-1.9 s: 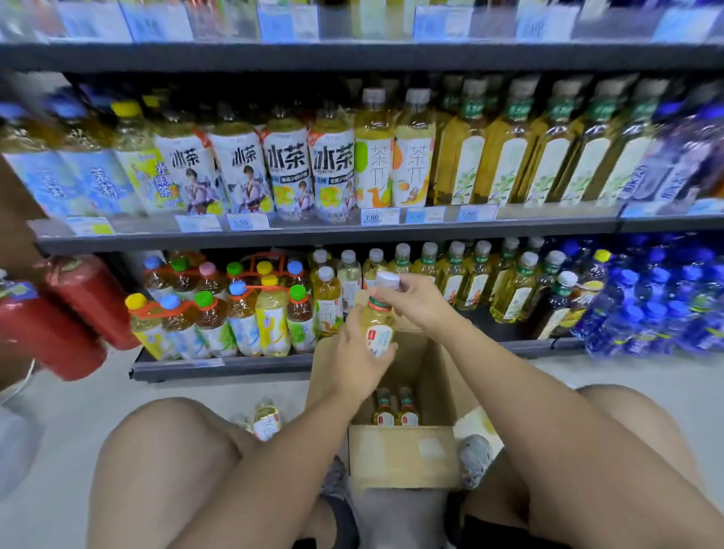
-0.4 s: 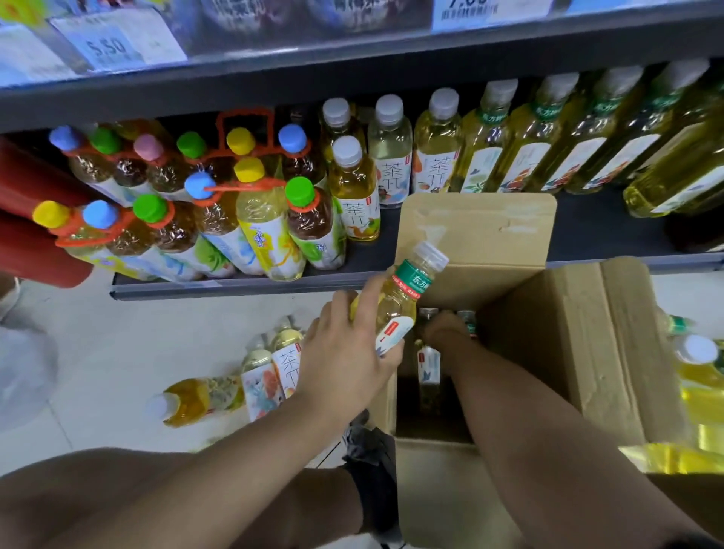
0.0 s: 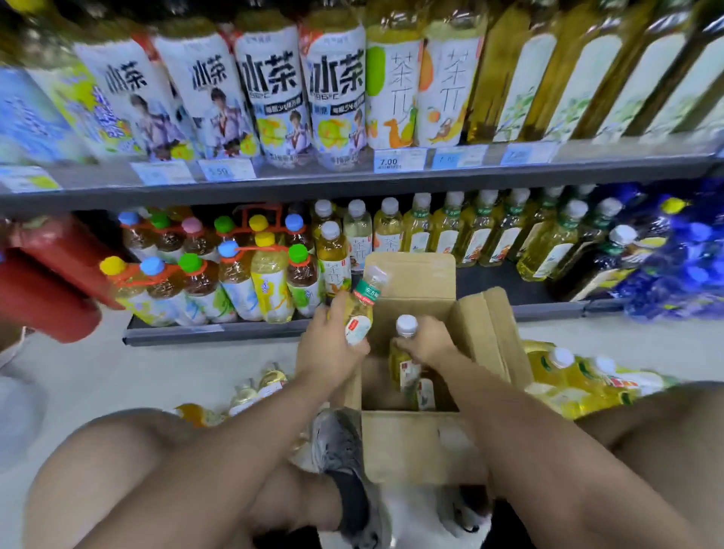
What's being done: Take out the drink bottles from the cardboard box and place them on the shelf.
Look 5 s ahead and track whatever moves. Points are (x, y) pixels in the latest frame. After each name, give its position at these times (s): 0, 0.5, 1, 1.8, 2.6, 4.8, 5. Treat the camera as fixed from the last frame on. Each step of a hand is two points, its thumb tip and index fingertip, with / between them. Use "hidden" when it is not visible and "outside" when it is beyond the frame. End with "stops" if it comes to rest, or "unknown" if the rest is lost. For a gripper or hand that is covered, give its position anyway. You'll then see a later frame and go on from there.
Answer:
small green-collared tea bottle: (361, 311) (405, 93) outside outside outside hidden hidden
small green-collared tea bottle: (405, 357) (542, 184) hidden outside outside hidden hidden
small green-collared tea bottle: (425, 391) hidden hidden hidden hidden (419, 393) (416, 371)
left hand: (364, 344)/(343, 293) (445, 156)/(361, 90) unknown
right hand: (392, 342)/(406, 339) (487, 142)/(516, 141) unknown

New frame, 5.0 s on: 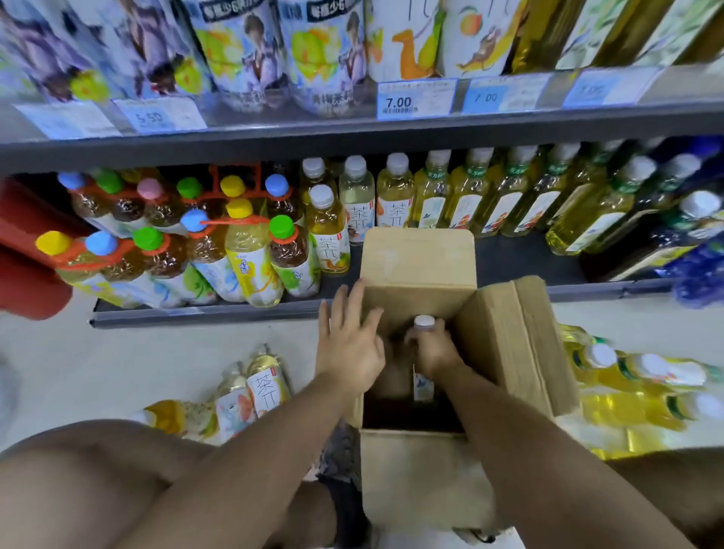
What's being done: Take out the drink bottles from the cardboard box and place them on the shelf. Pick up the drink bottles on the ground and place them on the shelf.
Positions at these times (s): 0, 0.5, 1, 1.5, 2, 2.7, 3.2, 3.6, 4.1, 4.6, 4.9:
small green-collared tea bottle: (423, 362) (469, 282) hidden hidden hidden hidden hidden hidden hidden hidden hidden
large tea bottle with red-picture label: (590, 362) (590, 362) (590, 362) (590, 362) (590, 362) (590, 362) (590, 362) (590, 362) (589, 369) (604, 350) (624, 307)
left hand: (371, 340)/(374, 316) (475, 344)/(419, 246) unknown
right hand: (410, 345)/(420, 333) (475, 238)/(438, 223) unknown

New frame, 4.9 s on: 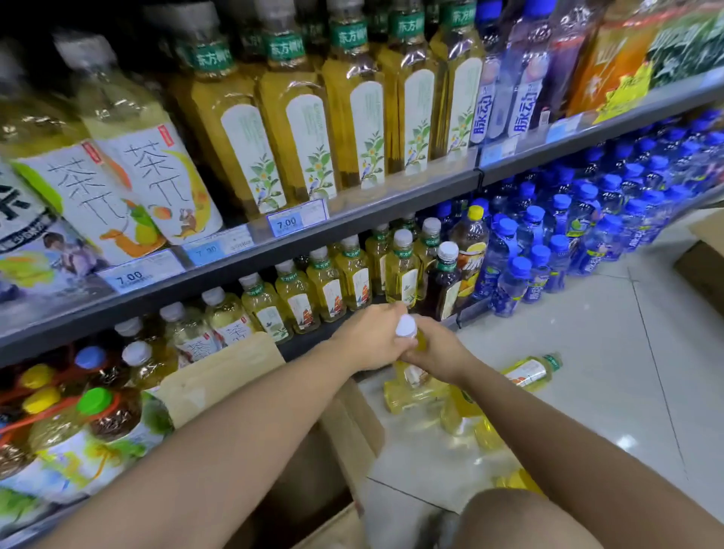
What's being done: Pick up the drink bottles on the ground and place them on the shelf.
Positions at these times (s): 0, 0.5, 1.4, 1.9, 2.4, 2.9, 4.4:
large tea bottle with red-picture label: (412, 357) (384, 329) (367, 288) stops
large yellow tea bottle: (462, 410) (462, 410) (462, 410) (462, 410) (464, 404) (421, 373) (335, 301)
left hand: (414, 340)/(400, 324) (351, 361)/(353, 368) (344, 344)/(358, 348) (434, 353)/(430, 358) (389, 402)/(391, 398) (344, 405)/(343, 393) (339, 342)/(334, 331)
right hand: (394, 357)/(396, 332) (378, 326)/(386, 302) (363, 282)/(371, 260) (457, 362)/(464, 348) (467, 396)/(462, 378) (410, 342)/(435, 338) (334, 273)/(329, 271)

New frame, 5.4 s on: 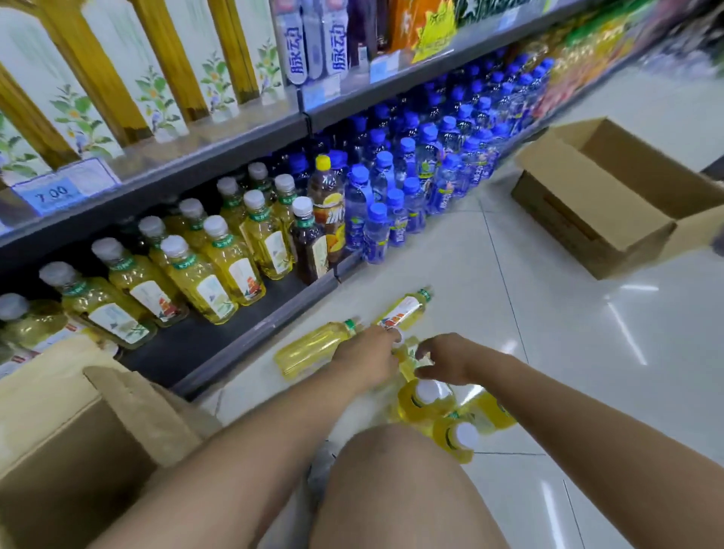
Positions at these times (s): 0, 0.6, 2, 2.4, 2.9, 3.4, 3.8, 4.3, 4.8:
open cardboard drink box: (90, 453) (90, 453) (99, 458) (150, 498) outside outside outside outside outside
left hand: (397, 358)/(399, 340) (294, 344)/(294, 338) outside outside (260, 31)/(239, 31) (710, 345)/(680, 309) (694, 451)/(676, 441) (608, 449)/(603, 420) (429, 379)/(435, 360)
right hand: (415, 373)/(419, 358) (360, 330)/(369, 315) (190, 373)/(208, 363) (289, 357)/(299, 357) outside outside outside outside (462, 424)/(464, 395)

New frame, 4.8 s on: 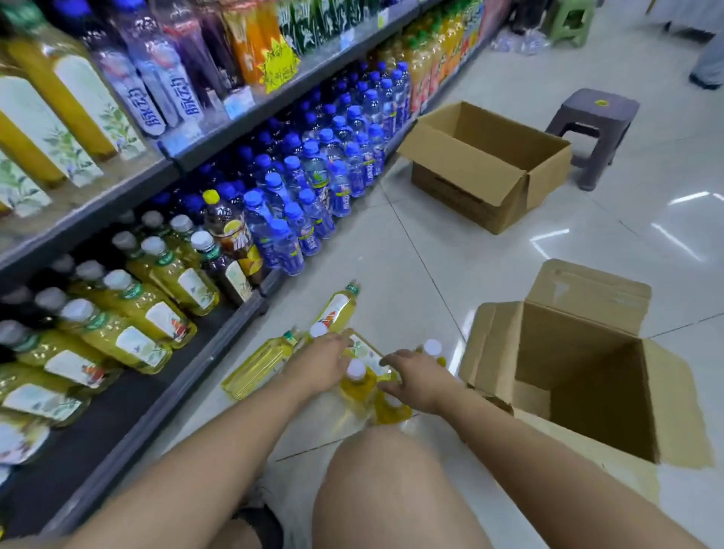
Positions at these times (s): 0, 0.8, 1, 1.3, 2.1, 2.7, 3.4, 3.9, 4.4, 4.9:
large yellow tea bottle: (358, 385) (334, 386) (288, 379) (111, 381) outside (13, 442) (31, 409) (43, 398) stops
large yellow tea bottle: (391, 408) (388, 385) (364, 369) (250, 319) (42, 394) (64, 392) (69, 376) (80, 361) stops
large yellow tea bottle: (318, 337) (318, 337) (318, 337) (318, 337) (318, 337) (318, 337) (318, 337) (318, 337) (318, 337) (323, 352)
large yellow tea bottle: (431, 355) (431, 355) (431, 355) (431, 355) (431, 355) (431, 355) (431, 355) (431, 355) (431, 355) (423, 368)
left hand: (348, 357)/(353, 339) (342, 371)/(328, 349) (300, 340)/(273, 331) (114, 297)/(68, 318) outside outside outside (36, 390)/(28, 372) (275, 327)/(271, 315) (329, 335)/(323, 319)
right hand: (380, 384)/(381, 360) (378, 380)/(396, 370) (355, 339)/(383, 336) (240, 264)/(284, 262) (34, 375)/(27, 361) (41, 374)/(42, 359) (39, 358)/(43, 343) (81, 338)/(78, 323) (324, 299)/(326, 286) (417, 369)/(429, 353)

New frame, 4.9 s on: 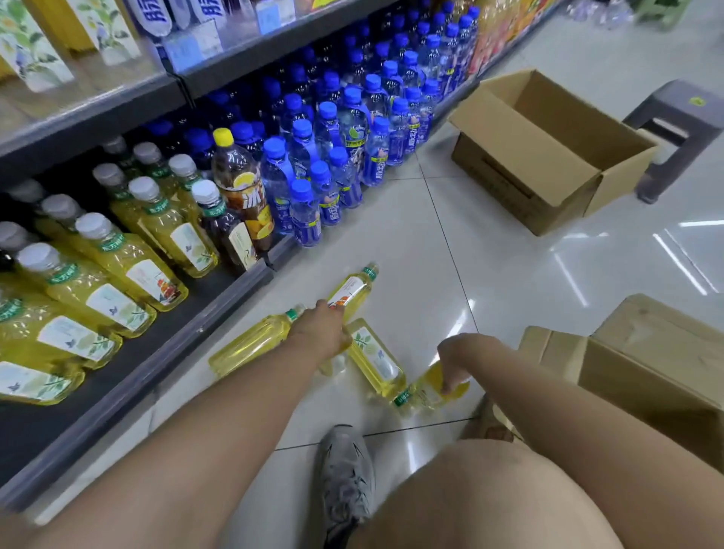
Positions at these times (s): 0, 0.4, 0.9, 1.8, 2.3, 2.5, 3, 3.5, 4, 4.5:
large yellow tea bottle: (330, 345) (327, 349) (271, 351) (122, 313) (154, 296) (160, 289) (161, 288) (155, 281) stops
large yellow tea bottle: (441, 383) (436, 371) (383, 323) (174, 273) (196, 259) (200, 255) (190, 253) stops
large yellow tea bottle: (253, 343) (253, 343) (253, 343) (253, 343) (253, 343) (253, 343) (253, 343) (253, 343) (249, 341) (268, 349)
left hand: (343, 332)/(337, 309) (330, 329)/(321, 309) (255, 333)/(245, 320) (77, 287)/(63, 273) (121, 262)/(108, 247) (136, 253)/(120, 242) (140, 269)/(115, 230) (257, 336)/(258, 317) (290, 323)/(290, 307) (296, 336)/(289, 317)
right hand: (442, 393)/(458, 375) (447, 354)/(450, 343) (378, 299)/(374, 283) (150, 254)/(131, 246) (179, 225)/(160, 227) (182, 228)/(161, 226) (199, 234)/(157, 206) (341, 328)/(342, 310) (388, 404)/(402, 399) (395, 396)/(408, 377)

